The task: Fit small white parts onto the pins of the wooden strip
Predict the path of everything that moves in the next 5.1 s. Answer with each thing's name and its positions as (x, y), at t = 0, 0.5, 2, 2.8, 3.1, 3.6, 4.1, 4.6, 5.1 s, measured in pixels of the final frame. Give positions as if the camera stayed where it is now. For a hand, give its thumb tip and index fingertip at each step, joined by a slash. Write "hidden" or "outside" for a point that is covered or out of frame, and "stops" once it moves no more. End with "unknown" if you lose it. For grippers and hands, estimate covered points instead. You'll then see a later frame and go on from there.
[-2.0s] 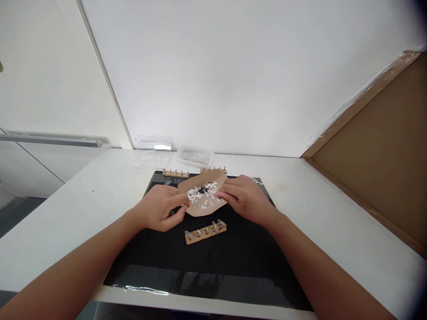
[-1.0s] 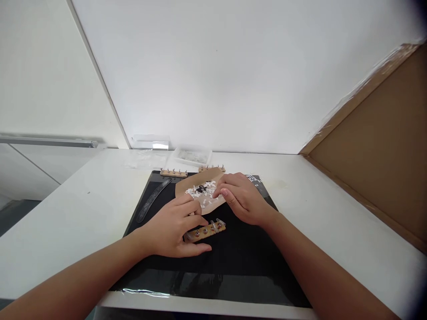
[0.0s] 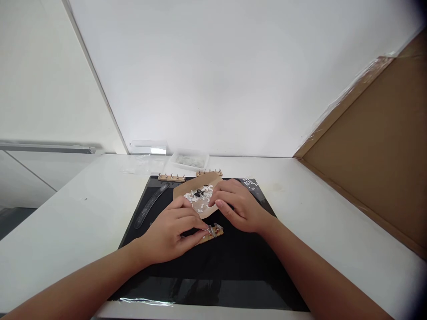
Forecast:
small metal pin stand: (208, 230) (202, 212) (201, 213) (200, 218) stops
left hand: (205, 231)/(206, 231) (198, 213)/(199, 211) (198, 217)/(201, 215) (194, 228)/(199, 227) (195, 228)/(202, 225) (198, 229)/(202, 218) (195, 221)/(198, 219) (198, 225)/(201, 217) (199, 219)/(201, 221)
right hand: (217, 202)/(212, 208) (202, 215)/(204, 219) (202, 214)/(209, 222) (200, 221)/(206, 227) (201, 221)/(207, 229) (203, 219)/(207, 227) (204, 218)/(209, 226) (206, 218)/(216, 227) (206, 219)/(215, 229)

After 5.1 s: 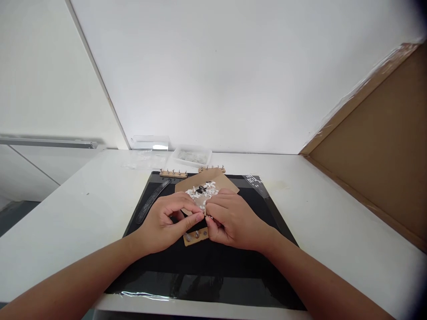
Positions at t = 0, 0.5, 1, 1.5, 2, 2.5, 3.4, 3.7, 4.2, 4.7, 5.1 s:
small metal pin stand: (206, 215) (205, 216) (204, 219) (206, 217) (205, 213) (204, 215) (203, 206) stops
left hand: (202, 216)/(203, 217) (201, 214)/(204, 219) (200, 222)/(201, 221) (197, 220)/(193, 227) (200, 231)/(199, 220) (198, 224)/(192, 227) (195, 214)/(196, 212) (194, 213)/(195, 214) stops
right hand: (208, 216)/(218, 226) (211, 217)/(215, 226) (207, 218)/(215, 226) (204, 218)/(207, 225) (205, 214)/(209, 223) (203, 217)/(209, 225) (202, 208)/(210, 214) stops

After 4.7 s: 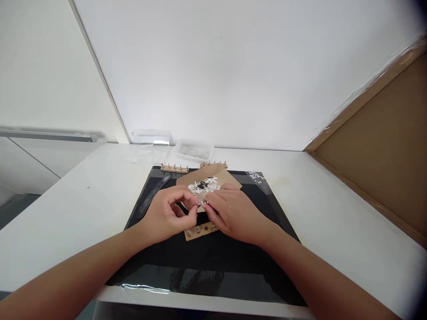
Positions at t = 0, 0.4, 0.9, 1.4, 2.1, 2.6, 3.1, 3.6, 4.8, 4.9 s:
small metal pin stand: (205, 203) (205, 203) (205, 203) (203, 204) (202, 203) (203, 205) (199, 215) (200, 212) (208, 199) (209, 197)
left hand: (195, 211)/(197, 209) (195, 211)/(195, 211) (194, 211)/(195, 210) (192, 213)/(194, 213) (193, 214)/(194, 212) (198, 211)/(196, 214) (193, 223)/(193, 225) (193, 222)/(197, 217) (193, 198)/(191, 205) (189, 194)/(187, 202)
right hand: (204, 205)/(211, 212) (204, 205)/(211, 212) (203, 205)/(211, 211) (203, 207)/(211, 212) (202, 206)/(211, 213) (204, 206)/(212, 212) (201, 213)/(209, 218) (203, 210)/(210, 216) (210, 201)/(210, 205) (210, 199)/(211, 204)

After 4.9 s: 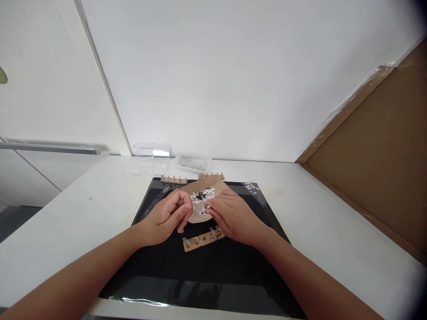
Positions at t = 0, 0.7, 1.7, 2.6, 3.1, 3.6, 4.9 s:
small metal pin stand: (207, 207) (209, 205) (207, 220) (202, 241) (203, 237) stops
left hand: (188, 204)/(187, 212) (193, 202)/(199, 205) (186, 195)/(186, 206) (195, 211)/(187, 212) (194, 205)/(190, 207) (192, 204)/(189, 208) (194, 210)/(196, 208)
right hand: (208, 209)/(209, 214) (210, 206)/(210, 208) (213, 219)/(209, 224) (203, 244)/(202, 243) (208, 237)/(201, 242) (207, 238)/(204, 239) (213, 217)/(214, 216)

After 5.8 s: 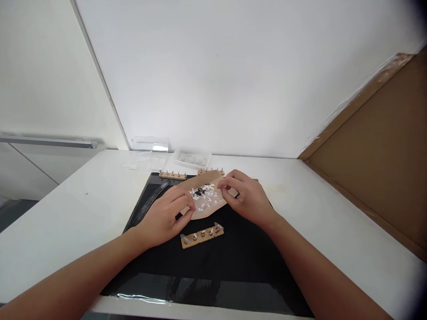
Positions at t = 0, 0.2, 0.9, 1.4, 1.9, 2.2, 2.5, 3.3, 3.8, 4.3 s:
small metal pin stand: (211, 232) (211, 232) (211, 232) (211, 232) (211, 231) (211, 230) (206, 216) (205, 218) (202, 218) (203, 223)
left hand: (191, 208)/(194, 211) (188, 204)/(191, 206) (208, 236)/(213, 222) (208, 238)/(202, 228) (206, 239)/(201, 235) (207, 239)/(200, 239) (208, 235)/(203, 222) (204, 223)/(208, 219) (205, 223)/(206, 220) (208, 229)/(205, 230)
right hand: (225, 186)/(220, 188) (226, 186)/(223, 188) (226, 203)/(238, 210) (218, 230)/(219, 227) (217, 231)/(217, 235) (215, 229)/(216, 230) (208, 219)/(210, 218) (209, 220)/(207, 221) (210, 224)/(206, 220) (207, 222)/(209, 225)

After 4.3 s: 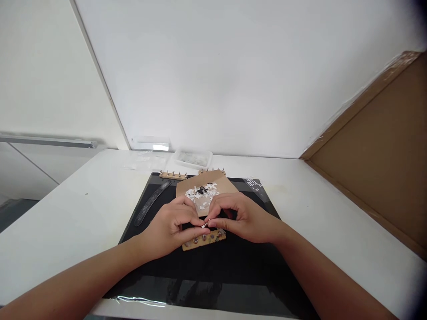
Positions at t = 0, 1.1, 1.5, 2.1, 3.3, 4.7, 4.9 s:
small metal pin stand: (205, 225) (208, 230) (211, 234) (207, 227) (208, 232) stops
left hand: (210, 231)/(207, 232) (210, 241)/(209, 238) (212, 247)/(210, 242) (211, 239)/(206, 235) (209, 238)/(208, 232) stops
right hand: (209, 224)/(211, 227) (216, 238)/(211, 232) (218, 236)/(213, 237) (217, 230)/(215, 229) (221, 236)/(220, 236) (220, 243)/(221, 241) (221, 244)/(219, 241)

